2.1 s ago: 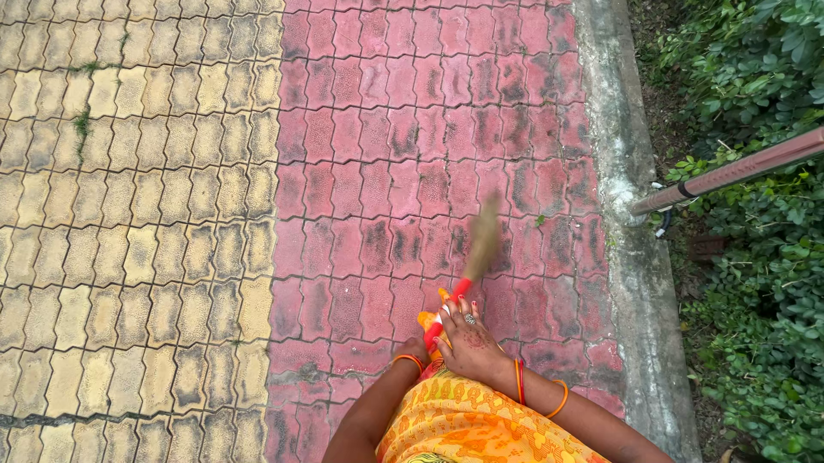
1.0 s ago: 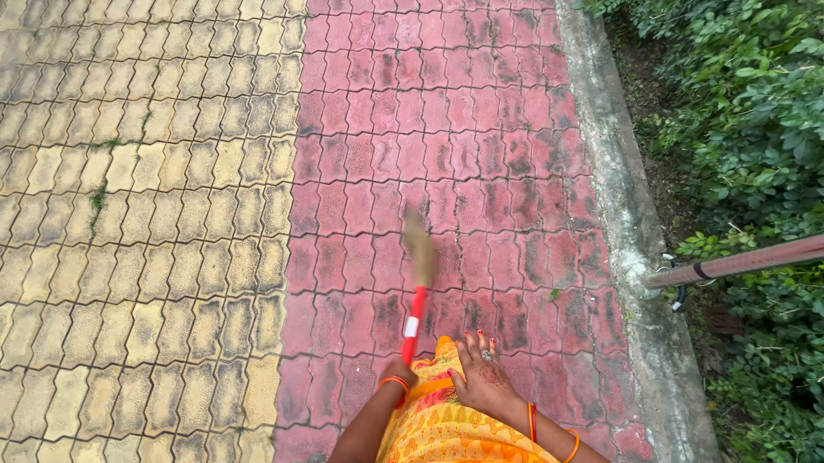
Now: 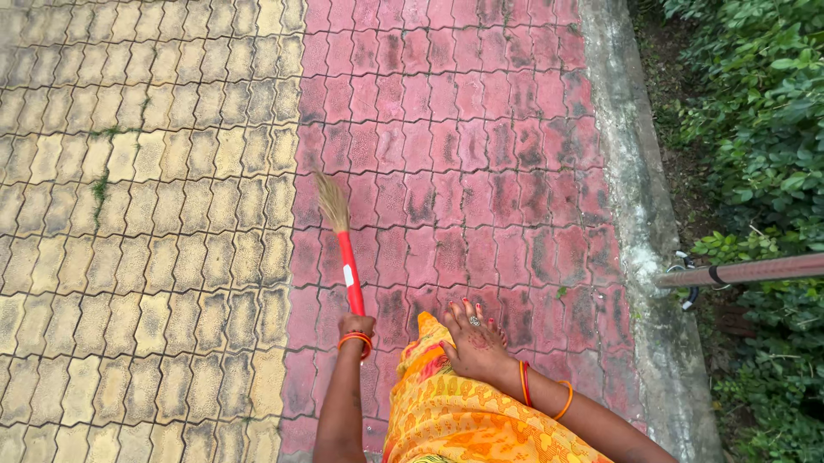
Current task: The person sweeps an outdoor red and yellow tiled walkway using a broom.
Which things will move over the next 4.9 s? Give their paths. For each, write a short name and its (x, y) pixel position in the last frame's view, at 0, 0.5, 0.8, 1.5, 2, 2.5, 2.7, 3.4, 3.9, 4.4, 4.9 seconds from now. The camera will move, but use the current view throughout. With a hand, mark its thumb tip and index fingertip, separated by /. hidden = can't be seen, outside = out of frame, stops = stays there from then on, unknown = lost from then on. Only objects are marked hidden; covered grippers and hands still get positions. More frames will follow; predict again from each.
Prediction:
grass broom with red handle: (348, 257) (524, 291) (504, 253) (512, 237) (444, 195) (415, 181) (492, 212) (367, 166) (454, 186) (394, 136) (424, 138)
left hand: (368, 318)/(364, 322) (477, 337)/(470, 333) (458, 328)/(449, 321) (492, 297)/(477, 295) (424, 269)/(411, 270) (427, 238)/(420, 240) (472, 276)/(457, 255) (389, 229)/(384, 236) (427, 251)/(421, 245) (384, 204)/(376, 206) (429, 196)/(423, 195)
right hand: (446, 347)/(452, 317) (493, 324)/(495, 292) (508, 320)/(507, 287) (513, 286)/(516, 257) (500, 276)/(505, 252) (492, 265)/(497, 238) (488, 260)/(492, 231) (478, 246)/(486, 221) (451, 228)/(459, 203) (447, 213)/(457, 184) (471, 178)/(481, 154)

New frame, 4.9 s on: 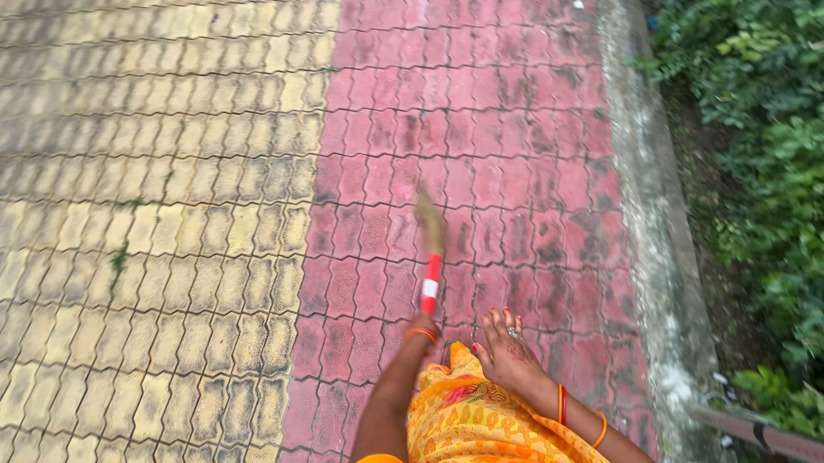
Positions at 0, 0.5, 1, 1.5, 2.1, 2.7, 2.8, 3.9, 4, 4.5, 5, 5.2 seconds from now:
grass broom with red handle: (434, 264) (524, 272) (389, 218) (512, 248) (405, 163) (498, 231) (502, 227) (550, 180) (540, 168) (440, 100) (546, 167) (540, 155)
left hand: (436, 330)/(430, 326) (462, 322)/(458, 316) (409, 270)/(400, 269) (478, 305)/(465, 292) (398, 228)/(389, 222) (451, 280)/(446, 267) (444, 271)/(439, 260) (508, 223)/(497, 224) (494, 217)/(483, 218) (446, 154)/(435, 153) (499, 192)/(491, 197) (484, 190)/(474, 189)
right hand: (477, 348)/(490, 317) (510, 329)/(517, 297) (518, 309)/(529, 279) (487, 280)/(500, 253) (474, 267)/(490, 243) (455, 245)/(471, 225) (453, 242)/(467, 221) (513, 182)/(518, 161) (511, 179)/(515, 157) (516, 160)/(521, 139) (509, 153)/(514, 132) (509, 151)/(512, 129)

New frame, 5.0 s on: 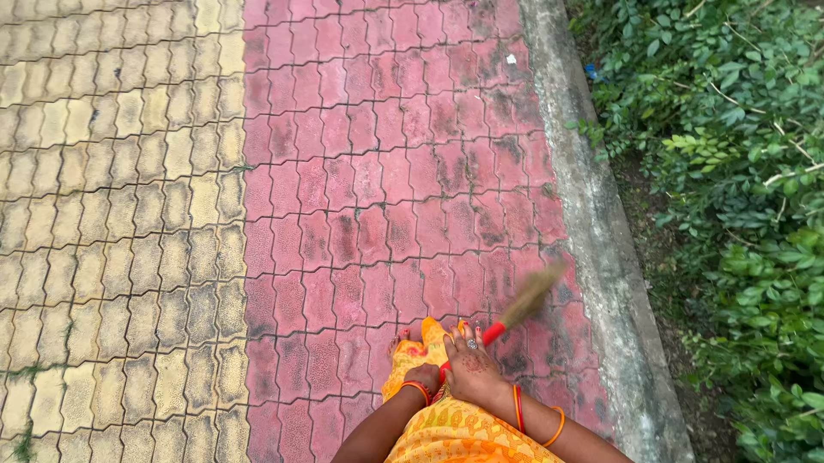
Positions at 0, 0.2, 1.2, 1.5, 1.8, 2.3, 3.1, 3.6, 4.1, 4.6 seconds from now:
grass broom with red handle: (494, 331) (486, 318) (427, 285) (400, 266) (309, 240) (384, 218) (390, 219) (325, 278) (322, 236) (293, 326)
left hand: (447, 372)/(438, 374) (428, 376)/(417, 371) (404, 353)/(391, 340) (353, 346)/(348, 336) (321, 315)/(312, 313) (397, 286)/(385, 287) (427, 278)/(419, 284) (385, 317)/(379, 322) (373, 340)/(368, 347) (351, 324)/(346, 325)
right hand: (447, 374)/(450, 336) (447, 372)/(448, 334) (403, 339)/(407, 302) (390, 330)/(393, 295) (384, 318)/(386, 284) (414, 259)/(413, 232) (441, 263)/(436, 254) (427, 277)/(413, 262) (374, 262)/(378, 248) (387, 299)/(365, 280)

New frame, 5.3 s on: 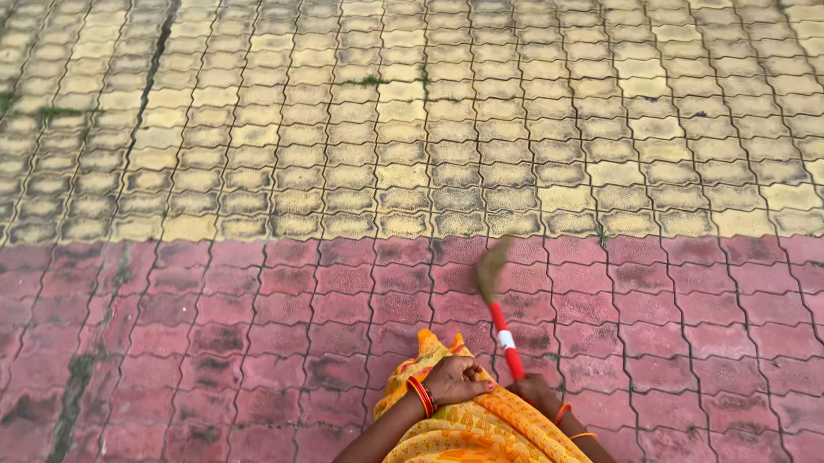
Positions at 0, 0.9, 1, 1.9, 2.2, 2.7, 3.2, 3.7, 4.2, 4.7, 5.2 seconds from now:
grass broom with red handle: (497, 315) (565, 271) (539, 278) (551, 263) (468, 298) (406, 270) (419, 247) (359, 273) (445, 195) (391, 258) (421, 145)
left hand: (490, 388)/(478, 376) (515, 384)/(498, 367) (518, 384)/(501, 372) (521, 380)/(502, 374) (499, 375)/(481, 372) (455, 350)/(450, 341) (418, 332)/(412, 327) (415, 317)/(413, 312) (413, 293)/(407, 291) (442, 255)/(434, 259) (440, 250)/(432, 256)
right hand: (504, 381)/(508, 383) (557, 326)/(561, 326) (544, 339)/(548, 335) (558, 325)/(558, 320) (510, 366)/(509, 349) (480, 337)/(478, 308) (440, 302)/(449, 296) (427, 320)/(427, 297) (454, 240)/(460, 238) (469, 253)/(453, 247) (449, 183)/(450, 185)

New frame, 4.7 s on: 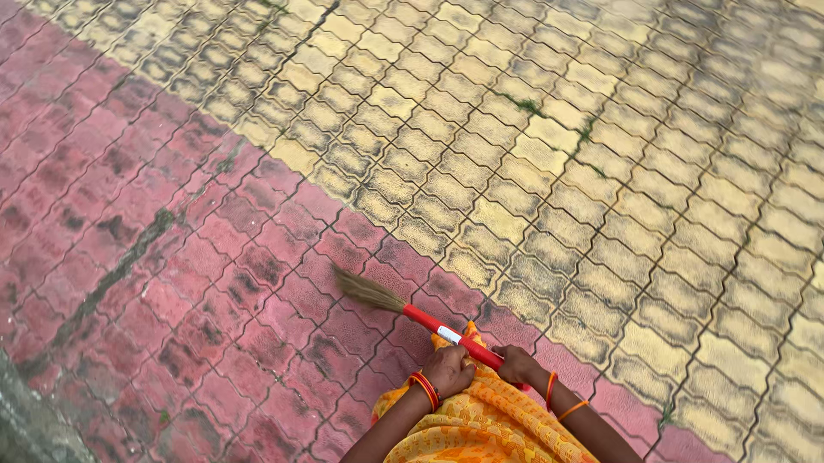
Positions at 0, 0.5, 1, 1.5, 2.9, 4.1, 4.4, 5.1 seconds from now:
grass broom with red handle: (427, 322) (526, 236) (413, 304) (465, 226) (418, 220) (414, 187) (367, 252) (415, 131)
left hand: (472, 369)/(463, 365) (474, 363)/(463, 359) (455, 345)/(444, 343) (444, 339)/(433, 337) (378, 319)/(371, 317) (414, 267)/(405, 275) (419, 256)/(410, 259) (398, 242)/(392, 249)
right hand: (503, 374)/(492, 351) (529, 293)/(529, 293) (472, 347)/(466, 338) (485, 300)/(495, 279) (426, 270)/(434, 266) (453, 226)/(455, 216) (436, 252)/(429, 253) (434, 175)/(441, 170)

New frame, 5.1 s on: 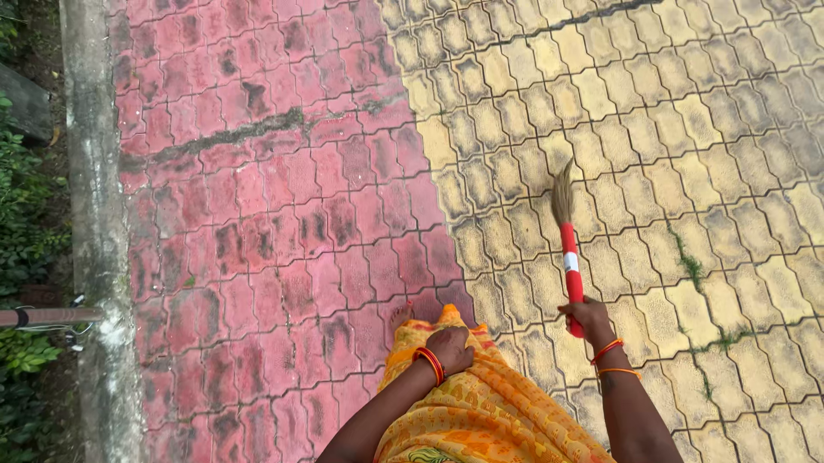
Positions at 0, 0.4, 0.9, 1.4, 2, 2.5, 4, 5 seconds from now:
grass broom with red handle: (569, 247) (416, 260) (450, 225) (441, 212) (468, 161) (495, 156) (406, 116) (432, 77)
left hand: (471, 349)/(460, 345) (431, 318)/(422, 313) (416, 302)/(407, 300) (402, 280)/(395, 278) (439, 241)/(429, 241) (467, 225)/(457, 224) (429, 132)/(425, 133) (462, 82)/(453, 84)
right hand: (552, 304)/(561, 300) (453, 315)/(455, 304) (479, 308)/(490, 281) (461, 273)/(468, 262) (510, 232)/(514, 196) (512, 212)/(517, 199) (461, 142)/(465, 139) (483, 99)/(477, 98)

